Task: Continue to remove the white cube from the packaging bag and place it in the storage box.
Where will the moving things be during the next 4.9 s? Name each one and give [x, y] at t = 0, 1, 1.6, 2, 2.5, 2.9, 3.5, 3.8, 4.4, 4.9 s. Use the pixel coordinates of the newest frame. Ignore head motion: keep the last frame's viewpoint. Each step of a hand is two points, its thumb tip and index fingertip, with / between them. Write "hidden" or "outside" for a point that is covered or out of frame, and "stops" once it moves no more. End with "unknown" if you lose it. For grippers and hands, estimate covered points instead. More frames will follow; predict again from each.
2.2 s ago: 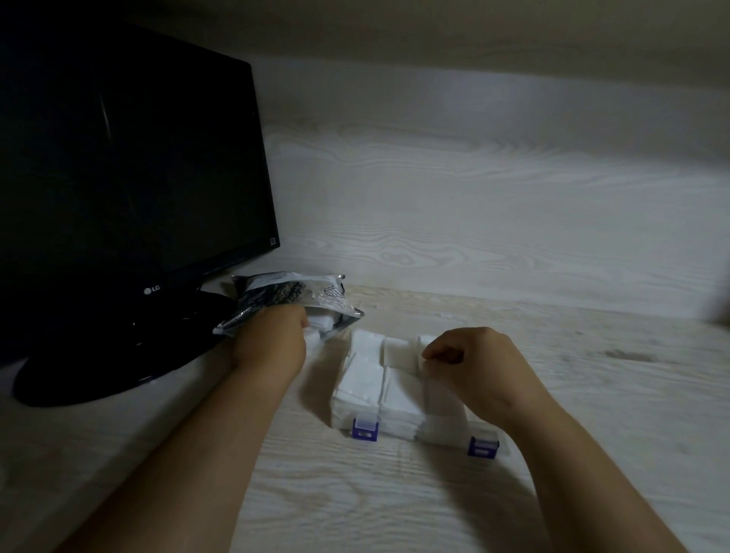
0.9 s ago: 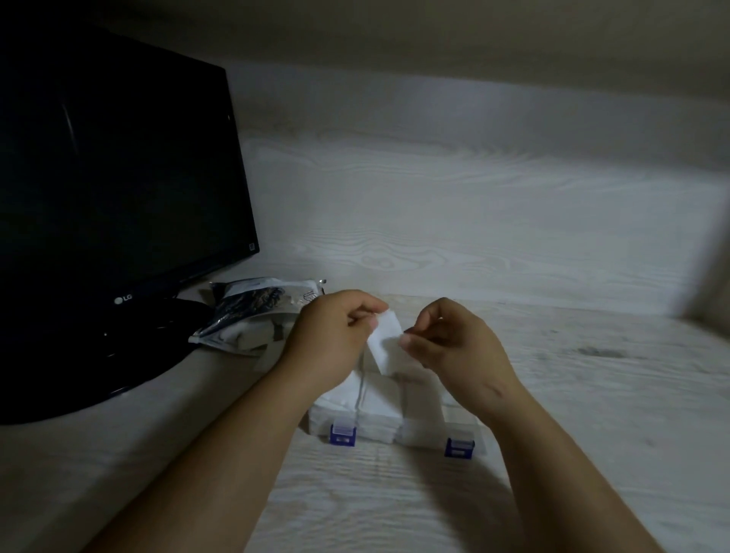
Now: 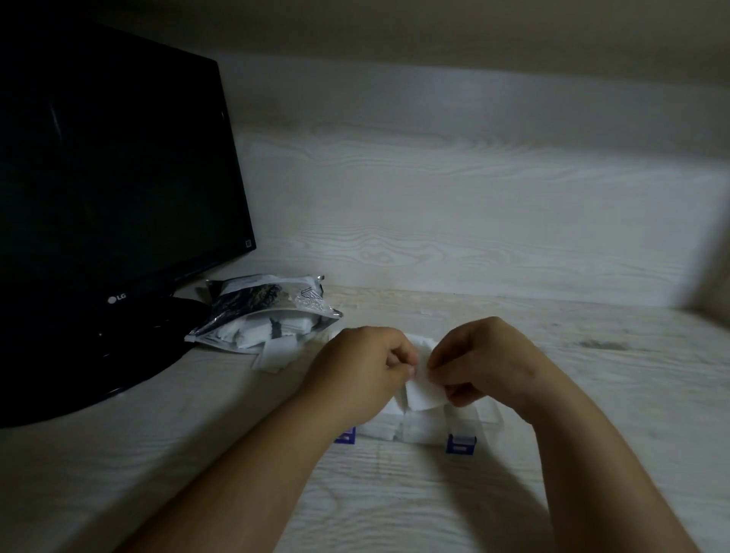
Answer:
white square cotton pad: [423, 385] [417, 404] stops
white square cotton pad: [278, 352] [278, 352] hidden hidden hidden hidden [347, 313] [386, 344] [395, 327] [410, 354]
left hand: [414, 365]/[418, 363] [415, 395]/[407, 396] [333, 325]/[335, 330] [314, 348]/[280, 339] [282, 351]/[272, 332] [261, 332]/[268, 318] [335, 305]/[329, 304] [374, 322]/[374, 321] [374, 325]/[372, 325] [396, 346]/[401, 341]
right hand: [435, 379]/[432, 373] [431, 410]/[416, 399] [421, 367]/[413, 378] [407, 359]/[399, 365] [403, 359]/[398, 368] [401, 356]/[398, 367] [411, 340]/[402, 338] [401, 328]/[405, 327] [416, 322]/[413, 328] [426, 350]/[427, 349]

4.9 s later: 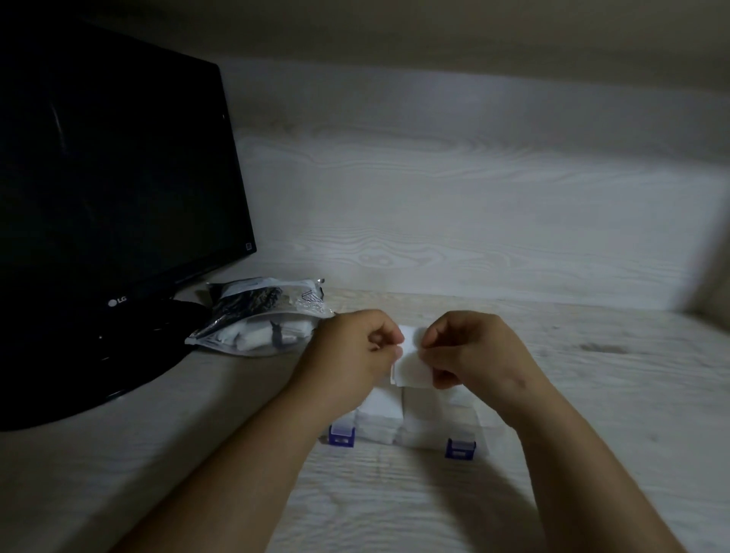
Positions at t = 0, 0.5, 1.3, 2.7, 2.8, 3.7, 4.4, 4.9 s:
white square cotton pad: [412, 357] [421, 399] [414, 404] stops
white square cotton pad: hidden hidden hidden hidden hidden hidden [283, 328] [349, 327]
left hand: [397, 349]/[402, 344] [412, 392]/[418, 387] [415, 395]/[407, 386] [305, 356]/[281, 333] [305, 357]/[283, 333] [302, 350]/[272, 324] [259, 317]/[274, 305] [334, 313]/[340, 308]
right hand: [427, 354]/[429, 352] [431, 397]/[430, 392] [416, 397]/[413, 388] [404, 365]/[404, 373] [405, 366]/[404, 374] [402, 367]/[401, 373] [401, 367]/[401, 375] [409, 345]/[402, 350]

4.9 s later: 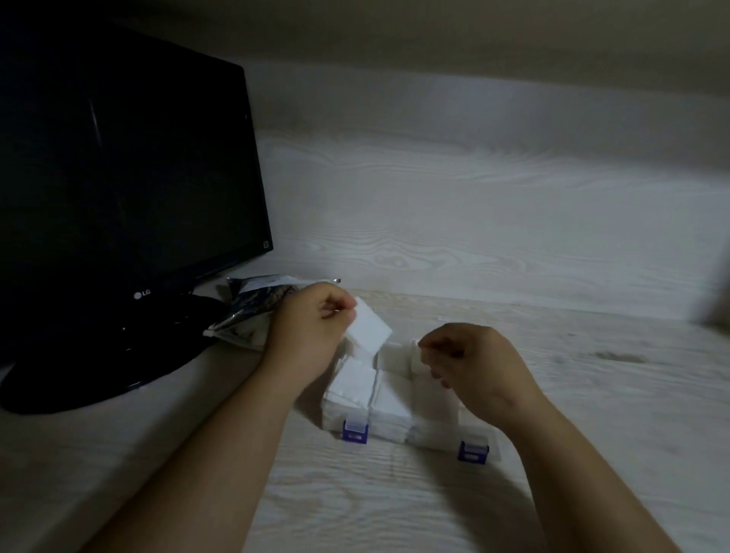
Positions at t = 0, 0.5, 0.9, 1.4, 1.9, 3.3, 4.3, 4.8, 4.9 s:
white square cotton pad: [366, 326] [420, 348] [434, 384] [434, 402] stops
left hand: [351, 312]/[357, 307] [406, 329]/[396, 319] [423, 366]/[431, 361] [425, 389]/[432, 380] [430, 394]/[421, 391] [318, 353]/[298, 329] [313, 343]/[290, 331] [313, 349]/[287, 338] [315, 351]/[289, 346]
right hand: [425, 346]/[417, 351] [433, 347]/[442, 346] [447, 377]/[444, 373] [439, 408]/[441, 396] [438, 417]/[431, 399] [421, 360]/[431, 378] stops

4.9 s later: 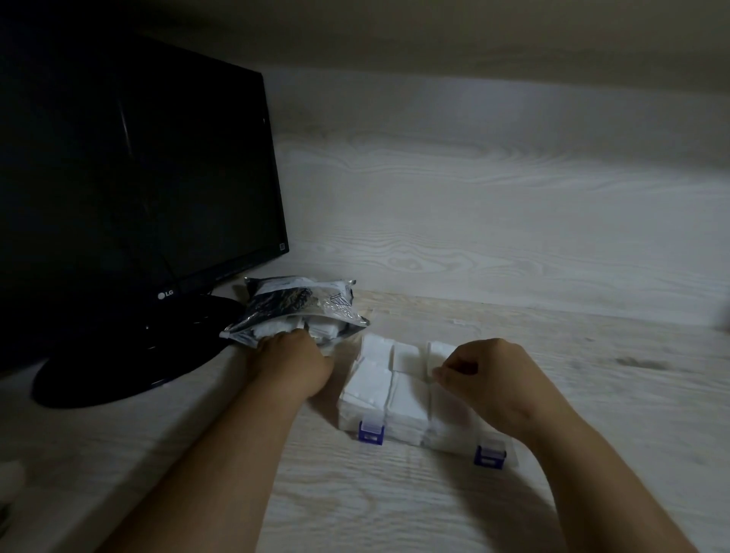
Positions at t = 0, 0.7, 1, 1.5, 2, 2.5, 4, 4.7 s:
white square cotton pad: hidden [325, 320] [341, 320] [410, 352] [443, 353] [489, 382] [490, 411] [487, 418]
left hand: [331, 353]/[304, 347] [306, 314]/[311, 298] [319, 310]/[335, 300] [393, 322]/[401, 303] [429, 342]/[426, 337] [470, 367]/[475, 366] [472, 393]/[478, 389] [416, 336]/[438, 335]
right hand: [436, 366]/[444, 383] [437, 362]/[445, 383] [437, 360]/[445, 382] [440, 335]/[448, 336] [447, 353]/[460, 352] [480, 359]/[489, 354] [495, 413]/[496, 386] [475, 376]/[462, 373]

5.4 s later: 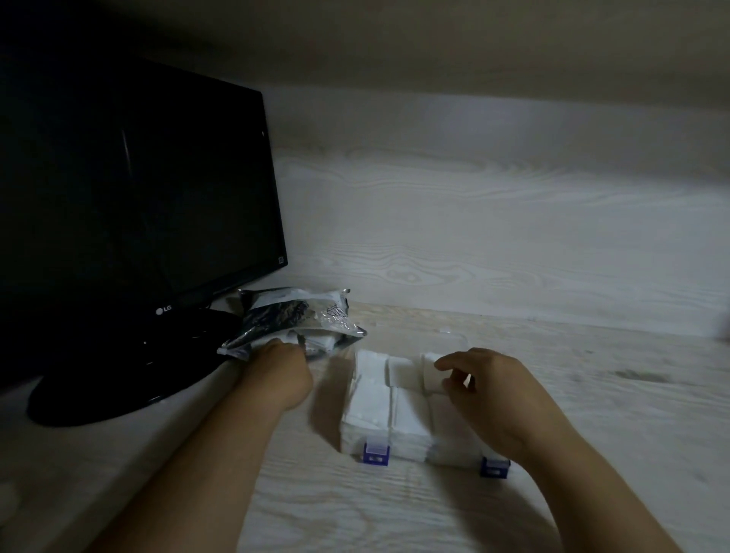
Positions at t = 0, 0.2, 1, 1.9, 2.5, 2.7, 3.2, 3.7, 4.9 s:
right hand: [448, 372]/[429, 355] [447, 372]/[428, 356] [436, 378]/[425, 360] stops

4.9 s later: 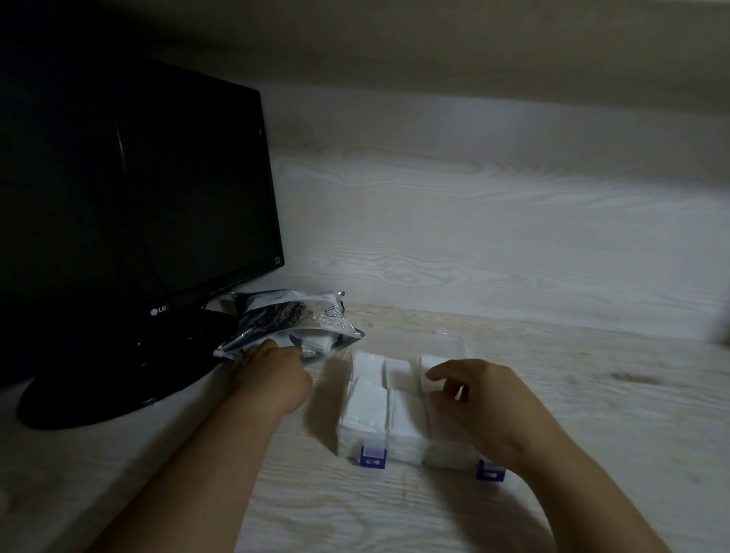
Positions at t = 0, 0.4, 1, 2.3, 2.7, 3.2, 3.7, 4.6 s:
white square cotton pad: hidden hidden hidden [364, 345] [425, 375] [484, 395] [489, 415] [483, 432]
left hand: [299, 371]/[297, 355] [299, 370]/[298, 347] [301, 369]/[293, 356] [342, 317]/[342, 307] [418, 339]/[415, 326] [458, 378]/[466, 374] [468, 406]/[481, 392] [462, 402]/[478, 393]
right hand: [433, 384]/[420, 366] [433, 384]/[420, 366] [432, 382]/[421, 363] [444, 363]/[435, 362] [433, 375]/[451, 370] [489, 382]/[490, 375] [496, 415]/[490, 399] [488, 440]/[473, 418]

